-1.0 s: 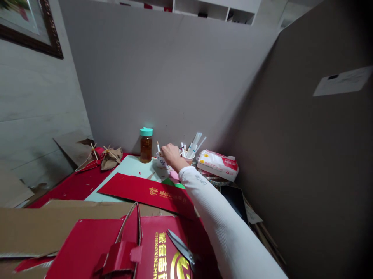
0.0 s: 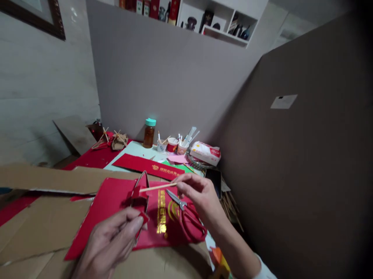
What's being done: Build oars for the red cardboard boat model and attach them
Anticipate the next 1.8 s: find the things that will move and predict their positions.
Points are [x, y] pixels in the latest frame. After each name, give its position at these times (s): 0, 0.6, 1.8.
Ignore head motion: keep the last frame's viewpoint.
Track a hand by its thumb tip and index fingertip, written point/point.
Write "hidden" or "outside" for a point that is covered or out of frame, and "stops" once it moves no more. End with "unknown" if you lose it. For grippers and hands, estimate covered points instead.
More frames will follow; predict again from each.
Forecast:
small red cardboard oar blade: [144, 218] [161, 236] [156, 231]
thin wooden stick: [160, 187] [160, 255] [153, 241]
yellow hot glue gun: [221, 263] [221, 263] [228, 251]
left hand: [143, 213]/[143, 228] [168, 231]/[157, 224] [156, 230]/[149, 245]
right hand: [175, 182]/[175, 188] [178, 243]/[180, 248] [223, 253]/[217, 252]

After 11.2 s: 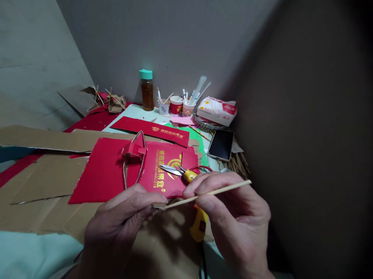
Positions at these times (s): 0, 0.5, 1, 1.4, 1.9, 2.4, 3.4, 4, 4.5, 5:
small red cardboard oar blade: [159, 206] [160, 207] [160, 206] [162, 204] [164, 210] [159, 200] [163, 201] [162, 208] [161, 202] [178, 196]
thin wooden stick: [206, 195] [203, 193] [203, 193] [199, 189] [194, 188] [188, 185] [186, 181] [181, 186] [180, 179] [198, 173]
left hand: [161, 198]/[168, 206] [157, 198]/[165, 206] [152, 202]/[164, 207] [157, 198]/[158, 218] [164, 203]/[160, 221] [163, 200]/[157, 206] [167, 201]/[159, 210] [166, 206]/[157, 222] [165, 197]/[161, 215] [142, 179]/[140, 185]
right hand: [193, 192]/[199, 200] [190, 193]/[195, 196] [188, 192]/[191, 198] [191, 190]/[191, 196] [188, 188]/[188, 196] [183, 186]/[181, 193] [177, 182]/[180, 188] [171, 190]/[176, 194] [173, 181]/[176, 186] [193, 169]/[196, 181]

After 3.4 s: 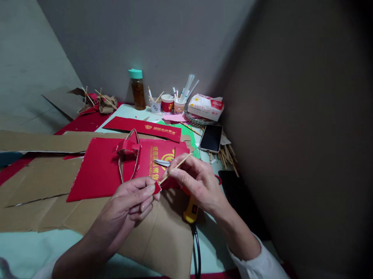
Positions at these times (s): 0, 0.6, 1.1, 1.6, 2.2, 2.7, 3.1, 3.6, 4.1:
small red cardboard oar blade: [157, 188] [155, 192] [155, 187] [169, 181] [165, 194] [158, 184] [148, 182] [156, 188] [169, 197]
thin wooden stick: [176, 168] [172, 173] [171, 167] [186, 161] [177, 169] [162, 167] [151, 157] [169, 164] [177, 166]
left hand: [160, 187]/[154, 196] [160, 190]/[153, 205] [158, 183]/[156, 200] [137, 170]/[135, 176] [163, 191]/[161, 206] [164, 184]/[161, 189] [154, 181]/[154, 188] [158, 187]/[159, 200] [154, 176]/[153, 191]
right hand: [168, 169]/[171, 175] [162, 174]/[167, 179] [163, 168]/[168, 174] [181, 157]/[185, 168] [172, 166]/[177, 176] [166, 192]/[168, 185] [158, 187]/[161, 186] [164, 172]/[160, 171] [168, 172]/[168, 181]

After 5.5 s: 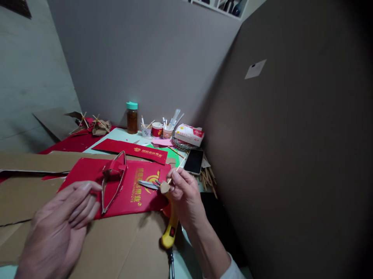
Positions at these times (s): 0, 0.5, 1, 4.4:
small red cardboard oar blade: [165, 188] [172, 183] [144, 213] [148, 199]
thin wooden stick: [175, 171] [185, 170] [159, 185] [163, 185]
right hand: [171, 171]/[170, 178] [182, 167]/[183, 174] [149, 190]/[156, 199] [156, 185]/[157, 190]

